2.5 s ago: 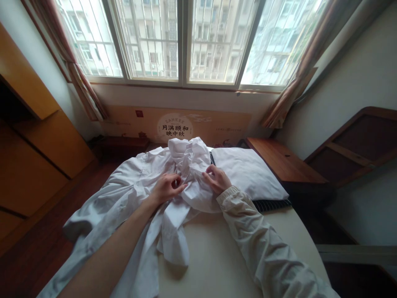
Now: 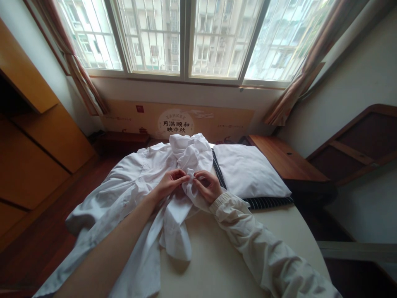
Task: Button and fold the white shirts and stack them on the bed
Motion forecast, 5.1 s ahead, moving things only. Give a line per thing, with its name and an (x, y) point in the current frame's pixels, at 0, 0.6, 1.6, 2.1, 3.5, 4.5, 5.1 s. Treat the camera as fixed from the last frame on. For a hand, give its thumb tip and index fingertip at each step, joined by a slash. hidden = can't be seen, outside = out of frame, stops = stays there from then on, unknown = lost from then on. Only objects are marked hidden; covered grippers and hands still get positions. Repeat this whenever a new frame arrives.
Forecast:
left hand: (190, 178)/(187, 180) (190, 181)/(188, 180) stops

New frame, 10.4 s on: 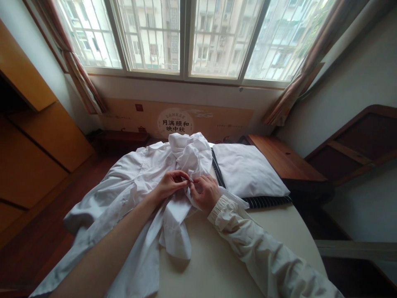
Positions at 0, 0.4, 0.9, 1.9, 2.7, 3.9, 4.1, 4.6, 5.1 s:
left hand: (190, 183)/(190, 180) (190, 183)/(190, 180) (190, 184)/(190, 181) (191, 183)/(190, 179) (188, 177)/(186, 173) (184, 188)/(184, 186) (182, 191)/(185, 194) (173, 161)/(168, 161) (188, 159)/(182, 156)
right hand: (191, 184)/(192, 184) (192, 184)/(191, 184) (193, 184)/(191, 184) (191, 182)/(191, 185) (206, 171)/(208, 169) (197, 189)/(201, 190) (211, 163)/(209, 167) (206, 170)/(203, 162) (214, 156)/(210, 153)

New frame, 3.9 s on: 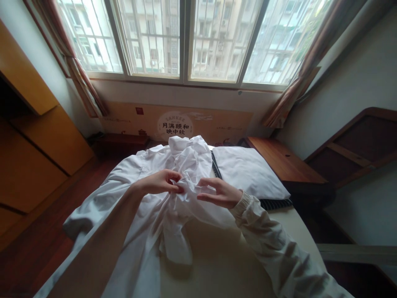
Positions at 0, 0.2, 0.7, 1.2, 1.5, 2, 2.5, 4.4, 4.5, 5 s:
white button-up shirt with chest pocket: (191, 182) (192, 183) (192, 185) (194, 185) (195, 186) (195, 185) (196, 186) (201, 184) stops
left hand: (184, 192)/(184, 190) (182, 196)/(185, 198) (173, 165)/(168, 164) (188, 163)/(182, 159) (189, 165)/(185, 165) (179, 151)/(172, 147) (181, 159)/(180, 156) (162, 174)/(156, 163) (162, 174)/(157, 164) (158, 163)/(155, 160)
right hand: (197, 193)/(201, 194) (211, 167)/(209, 171) (206, 173)/(203, 165) (213, 159)/(210, 156) (208, 159)/(212, 152) (214, 150)/(213, 153) (215, 152)/(213, 145) (237, 143)/(242, 142) (237, 143)/(242, 142) (239, 158)/(237, 152)

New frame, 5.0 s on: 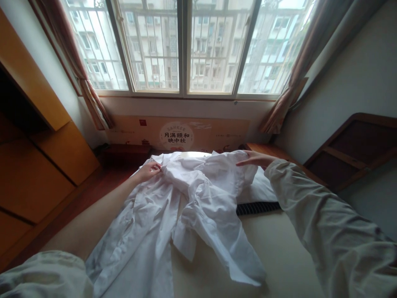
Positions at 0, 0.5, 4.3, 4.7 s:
left hand: (164, 171)/(161, 169) (161, 162)/(157, 164) (164, 179)/(163, 177) (164, 175)/(161, 176)
right hand: (237, 165)/(235, 159) (244, 161)/(246, 160) (262, 158)/(266, 161) (259, 157)/(266, 147)

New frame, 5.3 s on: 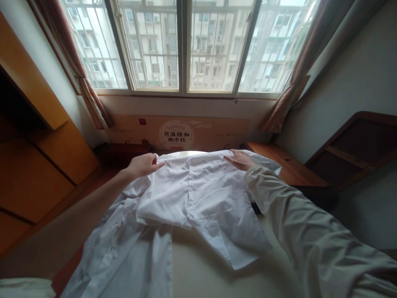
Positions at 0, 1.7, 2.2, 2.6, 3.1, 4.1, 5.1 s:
white button-up shirt with chest pocket: (198, 194) (199, 196) (198, 190) (198, 192) (198, 192) (197, 179) (197, 182)
left hand: (164, 168)/(155, 167) (177, 177)/(171, 175) (175, 150)/(174, 152) (180, 162)/(178, 154) (179, 178)/(179, 170) (176, 191)/(177, 193) (167, 185)/(164, 189)
right hand: (224, 158)/(229, 152) (222, 163)/(225, 163) (225, 145)/(224, 143) (214, 161)/(215, 149) (214, 182)/(214, 172) (210, 190)/(214, 194) (212, 190)/(217, 200)

